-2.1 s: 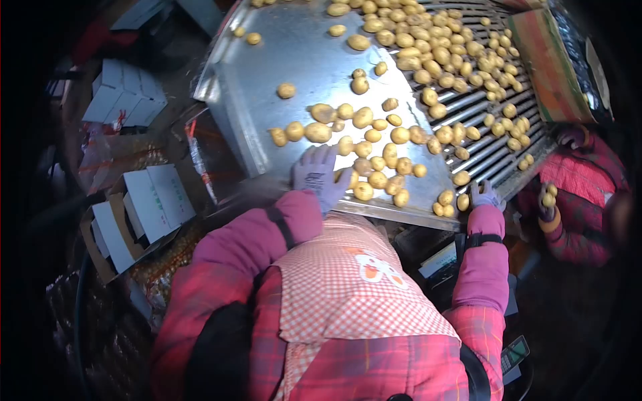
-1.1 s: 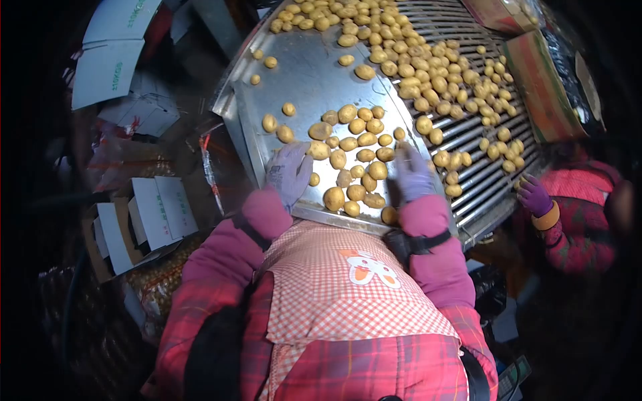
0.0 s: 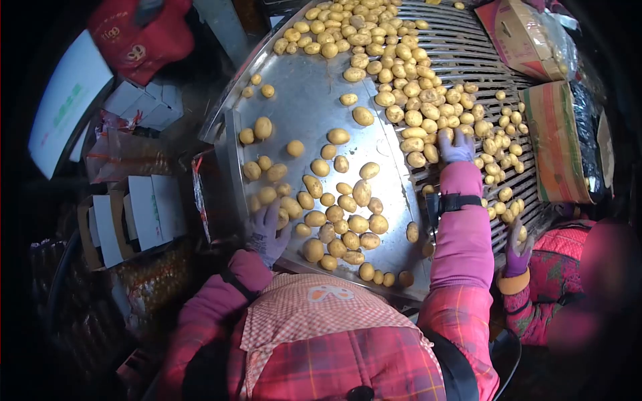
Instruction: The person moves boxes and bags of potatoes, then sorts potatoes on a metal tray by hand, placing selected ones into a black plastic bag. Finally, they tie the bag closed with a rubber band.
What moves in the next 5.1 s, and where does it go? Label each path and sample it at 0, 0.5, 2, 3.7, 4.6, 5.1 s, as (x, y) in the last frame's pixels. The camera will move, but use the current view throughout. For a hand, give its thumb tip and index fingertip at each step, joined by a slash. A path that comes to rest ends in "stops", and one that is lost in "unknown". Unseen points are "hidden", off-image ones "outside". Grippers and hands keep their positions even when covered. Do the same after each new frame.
handful of yellow potatoes: hidden hidden (302, 185) (282, 239) (306, 232) (321, 222)
left hand: (285, 226)/(275, 201) (294, 221)/(280, 197) (286, 160)/(313, 164) (274, 233)/(284, 225) (300, 215)/(318, 220) (318, 201)/(336, 209)
right hand: (438, 135)/(452, 126) (418, 104)/(420, 86) (450, 100)/(457, 92) (384, 176)/(388, 145) (430, 200)/(437, 187) (457, 222)/(471, 214)

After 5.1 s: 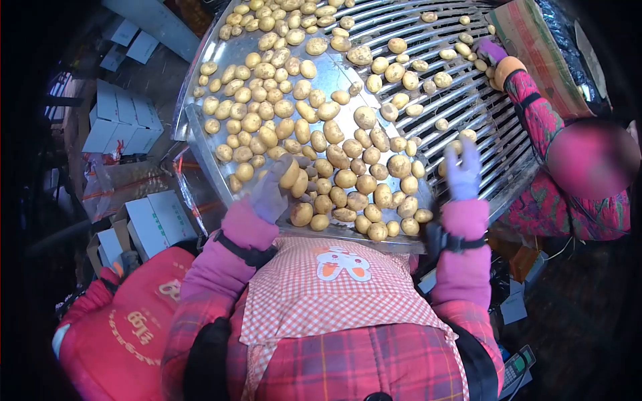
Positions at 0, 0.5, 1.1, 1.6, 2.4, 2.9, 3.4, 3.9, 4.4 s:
handful of yellow potatoes: (293, 178) (291, 178) (257, 184) (361, 190) (363, 196) (417, 197) (389, 216) (366, 230) (375, 223)
left hand: (283, 156)/(308, 162) (282, 158)/(306, 162) (237, 168)/(265, 163) (316, 194)/(329, 176) (341, 200)/(343, 184) (305, 94)/(294, 70) (309, 121)/(313, 109) (334, 224)/(351, 207) (228, 210)/(229, 197)
right hand: (448, 149)/(462, 138) (414, 195)/(421, 176) (329, 192)/(319, 155) (388, 173)/(356, 165) (376, 180)/(353, 167) (447, 190)/(418, 170) (364, 226)/(393, 198) (388, 209)/(353, 200) (356, 231)/(378, 203)

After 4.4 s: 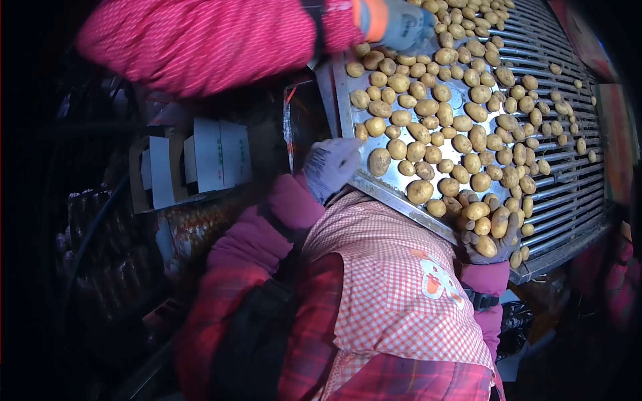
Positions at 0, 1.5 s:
handful of yellow potatoes: (487, 226) (483, 299)
left hand: (358, 154)/(362, 142) (503, 237)/(523, 228)
right hand: (464, 227)/(498, 208) (489, 297)/(497, 289)

